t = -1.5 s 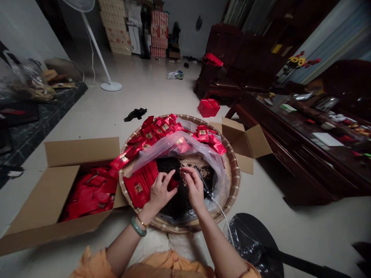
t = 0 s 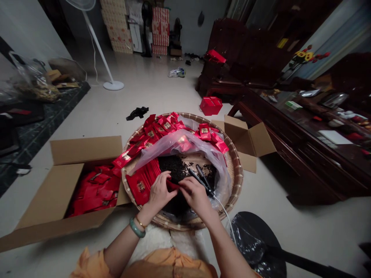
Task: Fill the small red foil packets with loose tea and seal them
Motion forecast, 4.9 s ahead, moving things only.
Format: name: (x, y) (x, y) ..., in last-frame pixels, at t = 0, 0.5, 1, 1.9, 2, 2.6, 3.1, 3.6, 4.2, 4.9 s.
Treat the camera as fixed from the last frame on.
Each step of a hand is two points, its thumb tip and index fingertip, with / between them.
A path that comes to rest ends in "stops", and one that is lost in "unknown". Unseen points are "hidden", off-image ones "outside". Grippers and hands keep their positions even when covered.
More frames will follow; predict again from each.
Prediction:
red foil tea packet: (173, 185) (172, 187) (171, 190) (177, 191) (177, 192) (175, 192) (171, 187) (173, 192) stops
black handheld heat sealer: (204, 180) (204, 180) (204, 180) (204, 180) (204, 180) (204, 180) (200, 174) (189, 176) stops
left hand: (174, 188)/(171, 177) (173, 186)/(176, 182) (177, 176)/(176, 179) (179, 184)/(177, 192) (180, 185)/(176, 193) (184, 193)/(182, 190) (180, 185)/(176, 182) (185, 191)/(181, 183) (172, 175)/(182, 187) (174, 178)/(182, 187)
right hand: (181, 188)/(176, 185) (179, 188)/(176, 189) (186, 177)/(187, 175) (183, 177)/(184, 181) (182, 176)/(185, 182) (189, 172)/(188, 174) (196, 177)/(199, 169) (184, 178)/(183, 177) stops

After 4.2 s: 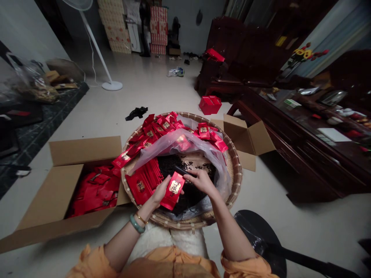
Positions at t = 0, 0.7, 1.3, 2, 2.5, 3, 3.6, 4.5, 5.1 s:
red foil tea packet: (140, 188) (140, 188) (140, 188) (140, 188) (140, 188) (140, 188) (140, 188) (141, 194) (152, 186)
black handheld heat sealer: (188, 174) (188, 175) (187, 175) (187, 175) (196, 172) (196, 179) stops
left hand: (171, 175)/(182, 186) (173, 177)/(181, 186) (172, 178)/(181, 188) (172, 178)/(181, 187) (172, 177)/(180, 188) (176, 181)/(183, 191) (173, 180)/(180, 186) (142, 187)/(148, 181) (152, 180)/(153, 179)
right hand: (184, 176)/(183, 176) (185, 178)/(184, 178) (184, 178)/(183, 178) (184, 179)/(183, 179) (193, 174)/(196, 169) (177, 170)/(184, 178) (186, 170)/(188, 172) (161, 192)/(160, 191) (161, 188)/(159, 184)

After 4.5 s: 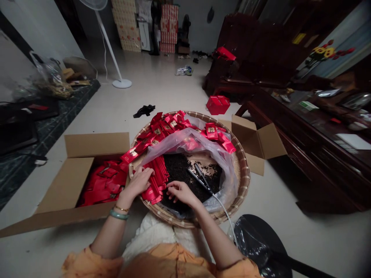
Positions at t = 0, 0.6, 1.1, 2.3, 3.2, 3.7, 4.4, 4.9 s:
red foil tea packet: (147, 190) (158, 183) (171, 186) (176, 180) (176, 186) (175, 190) (180, 183) (168, 175)
left hand: (148, 183)/(154, 177) (159, 176)/(160, 176) (172, 180)/(173, 175) (167, 177)/(169, 177) (168, 174)/(172, 176) (165, 174)/(170, 179) (174, 189)/(181, 176) (170, 180)/(166, 168)
right hand: (166, 189)/(165, 188) (167, 185)/(165, 181) (181, 180)/(181, 169) (186, 179)/(184, 181) (185, 189)/(176, 183) (189, 181)/(177, 192) (187, 170)/(173, 182) (179, 188)/(187, 173)

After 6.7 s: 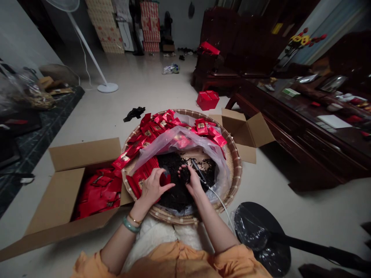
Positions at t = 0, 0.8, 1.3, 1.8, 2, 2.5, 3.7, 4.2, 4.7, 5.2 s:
red foil tea packet: (164, 178) (170, 183) (170, 182) (169, 183) (171, 183) (167, 184) (173, 180) stops
handful of loose dark tea leaves: (184, 175) (186, 169) (181, 167) (177, 169) (177, 169) hidden hidden hidden hidden hidden
left hand: (173, 183)/(165, 170) (171, 178)/(174, 178) (171, 179)/(174, 179) (170, 178)/(174, 178) (172, 178)/(175, 179) (169, 179)/(171, 179) (170, 177)/(175, 174) (171, 177)/(174, 176) stops
right hand: (188, 166)/(184, 166) (191, 159)/(187, 159) (189, 156)/(184, 159) (187, 158)/(178, 161) (187, 159)/(179, 161) (184, 167)/(181, 166) (180, 167)/(181, 162) (176, 172)/(175, 168) (180, 172)/(176, 170) (177, 175)/(176, 171)

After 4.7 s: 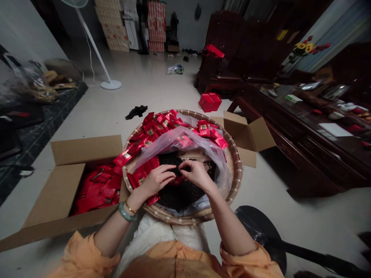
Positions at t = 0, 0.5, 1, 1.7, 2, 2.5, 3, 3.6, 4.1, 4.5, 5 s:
red foil tea packet: (177, 178) (176, 179) (176, 180) (176, 182) (178, 185) (177, 186) (175, 181) (174, 181) (174, 186) (173, 183) (173, 189)
left hand: (172, 177)/(175, 177) (171, 178)/(175, 177) (174, 182)/(179, 170) (181, 189)/(180, 173) (179, 199)/(178, 182) (178, 201)/(177, 187) (176, 192)/(173, 180) (178, 191)/(174, 179) (176, 180)/(178, 183) (169, 173)/(178, 189) (171, 183)/(178, 183)
right hand: (182, 172)/(178, 169) (179, 175)/(178, 171) (179, 185)/(183, 184) (183, 173)/(185, 183) (189, 172)/(183, 185) (185, 180)/(181, 186) (181, 174)/(180, 176) (171, 174)/(175, 173) (175, 166)/(185, 174) (187, 165)/(185, 170) (187, 176)/(186, 181)

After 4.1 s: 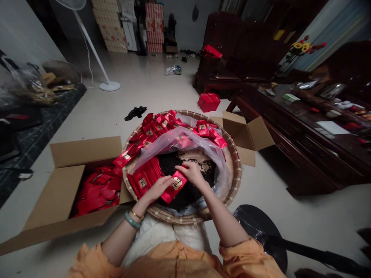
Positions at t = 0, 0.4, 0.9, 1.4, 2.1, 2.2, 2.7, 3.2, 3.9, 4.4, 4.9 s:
left hand: (177, 180)/(178, 183) (169, 173)/(179, 189) (171, 183)/(178, 183) (171, 183)/(178, 182) (172, 186)/(179, 187) (172, 184)/(177, 188) (170, 189)/(179, 183) (166, 188)/(177, 180) (174, 175)/(185, 193) (180, 179)/(183, 183) (171, 171)/(181, 185)
right hand: (175, 166)/(184, 174) (186, 165)/(185, 170) (187, 176)/(186, 180) (187, 181)/(186, 182) (182, 190)/(178, 188) (181, 189)/(179, 188) (184, 184)/(181, 182) (184, 175)/(183, 174) (172, 169)/(179, 174) (184, 159)/(184, 168) (196, 175)/(199, 168)

